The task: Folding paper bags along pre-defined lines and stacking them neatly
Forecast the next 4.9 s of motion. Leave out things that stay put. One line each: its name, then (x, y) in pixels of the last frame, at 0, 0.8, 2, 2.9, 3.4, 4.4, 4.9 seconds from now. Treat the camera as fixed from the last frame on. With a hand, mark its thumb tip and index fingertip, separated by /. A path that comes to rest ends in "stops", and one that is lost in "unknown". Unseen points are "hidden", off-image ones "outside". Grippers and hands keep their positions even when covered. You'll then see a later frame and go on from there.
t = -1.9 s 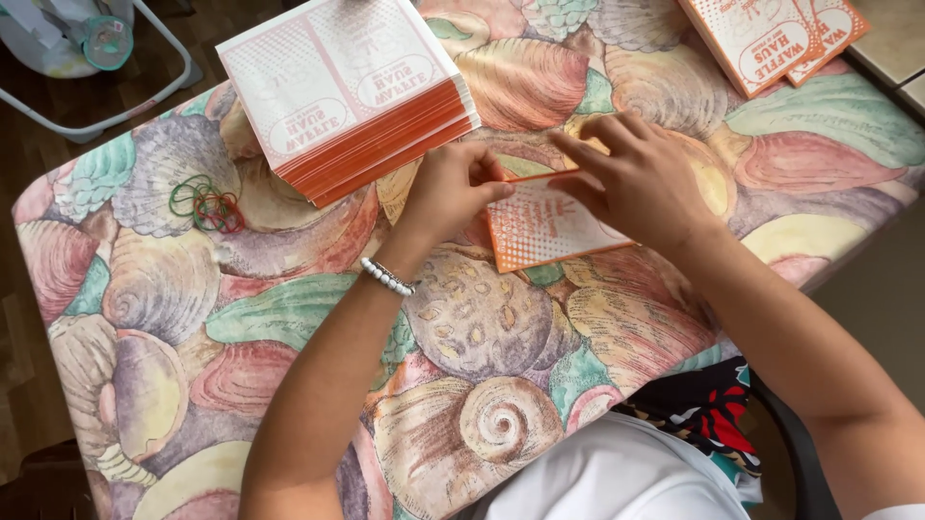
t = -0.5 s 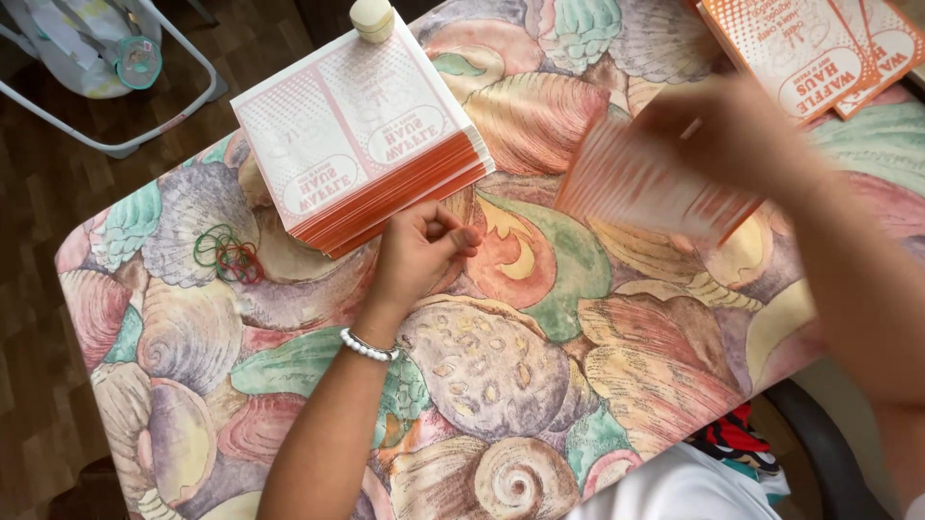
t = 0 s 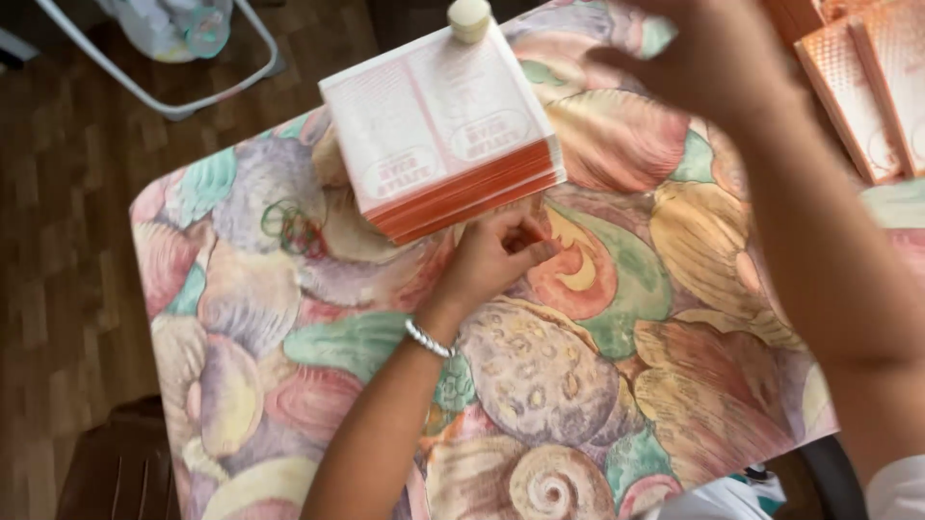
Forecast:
bunch of unfolded printed paper bag sheets: (434, 116) (424, 111) (436, 107) (428, 108) (423, 106) (336, 134) (556, 126)
left hand: (562, 250)/(547, 249) (408, 209)/(372, 187) (392, 180)/(390, 182) (394, 179)/(360, 140) (319, 161)/(330, 162) (247, 156)/(219, 196) (426, 191)/(394, 199)
right hand: (594, 55)/(621, 2) (428, 178)/(413, 173) (426, 180)/(419, 166) (435, 152)/(441, 150) (442, 147)/(431, 82) outside (587, 152)/(603, 94)

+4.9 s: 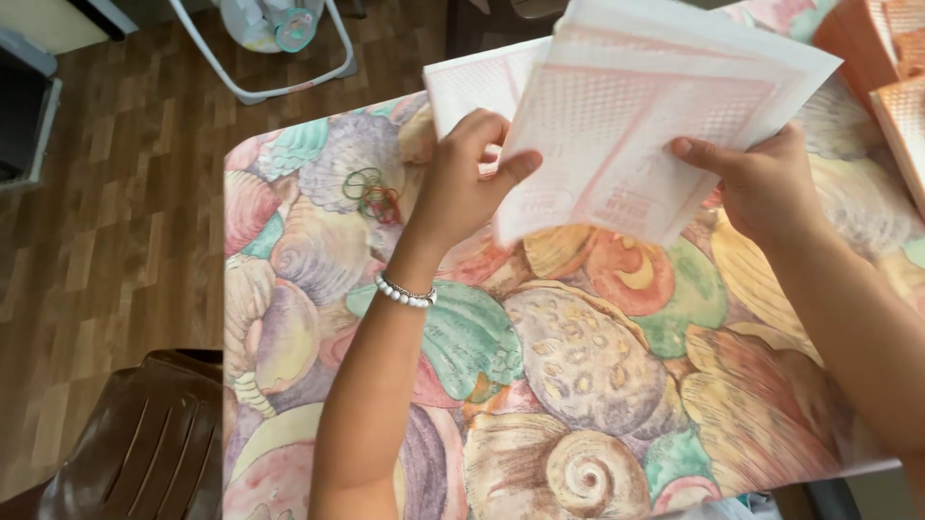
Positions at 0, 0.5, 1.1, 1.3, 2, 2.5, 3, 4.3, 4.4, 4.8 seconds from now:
bunch of unfolded printed paper bag sheets: (643, 130) (626, 163) (624, 165) (622, 170) (620, 168) (627, 173) (629, 176) (647, 316) stops
left hand: (541, 152)/(504, 160) (552, 159)/(536, 148) (523, 172)/(527, 175) (536, 173)/(536, 176) (528, 174)/(536, 180) (530, 180)/(539, 180) (532, 183)/(540, 187) (575, 248)/(568, 233) (575, 253)/(573, 245) (566, 257)/(564, 255)
right hand: (680, 148)/(698, 102) (675, 175)/(712, 135) (680, 175)/(720, 148) (674, 180)/(708, 153) (669, 189)/(696, 164) (683, 193)/(699, 177) (686, 202)/(717, 169) (615, 247)/(619, 249) (616, 248)/(620, 249) (613, 247)/(609, 239)

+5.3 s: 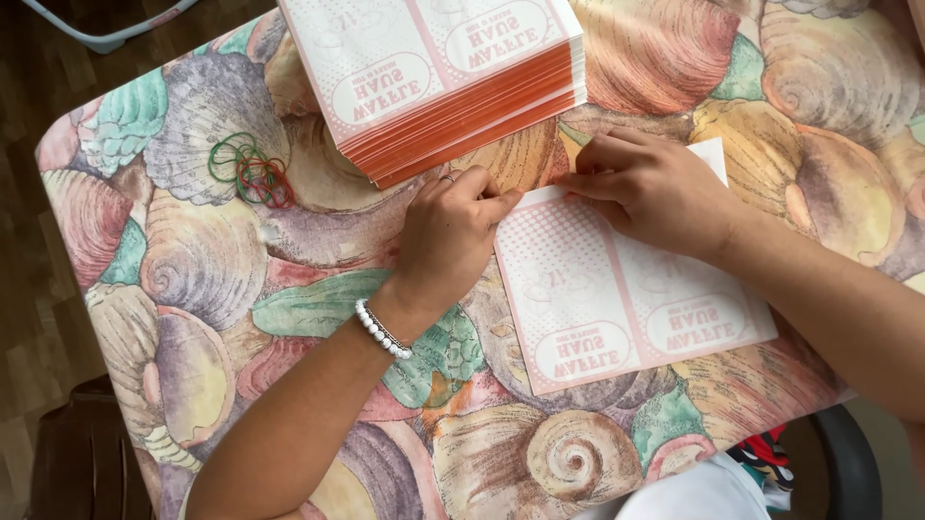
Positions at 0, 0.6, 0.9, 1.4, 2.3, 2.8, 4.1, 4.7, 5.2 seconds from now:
left hand: (503, 207)/(522, 199) (502, 205)/(510, 199) (502, 203)/(510, 199) (507, 205)/(513, 200) (522, 219)/(524, 218) (526, 213)/(523, 214) (519, 228)/(550, 189) (536, 244)/(548, 205) (549, 251)/(555, 210)
right hand: (570, 190)/(563, 185) (679, 151)/(658, 156) (685, 154)/(661, 155) (680, 155)/(671, 162) (669, 204)/(641, 188) (593, 215)/(596, 218) (596, 214)/(561, 198) (596, 209)/(608, 215) (652, 185)/(647, 198)

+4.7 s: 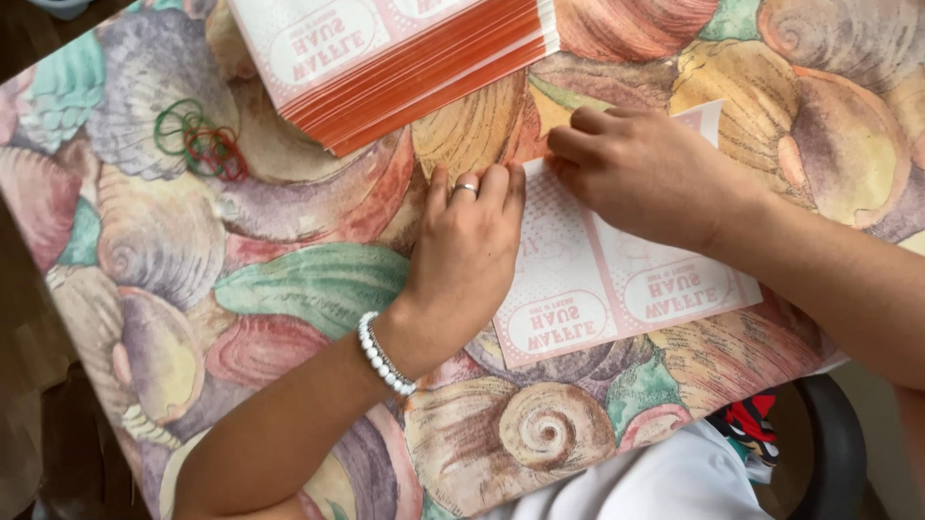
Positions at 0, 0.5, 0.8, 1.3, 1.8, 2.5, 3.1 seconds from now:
bunch of unfolded printed paper bag sheets: (603, 238) (595, 241) (592, 237) (590, 240) (593, 238) (598, 236) (601, 273)
left hand: (503, 208)/(515, 164) (517, 215)/(524, 170) (507, 207)/(530, 160) (526, 200)/(557, 152) (531, 195)/(550, 151) (525, 186)/(537, 162) (501, 262)/(480, 190)
right hand: (568, 167)/(581, 173) (629, 138)/(625, 153) (647, 136)/(624, 142) (700, 125)/(695, 144) (711, 118)/(682, 124) (694, 144)/(663, 131) (782, 218)/(803, 159)

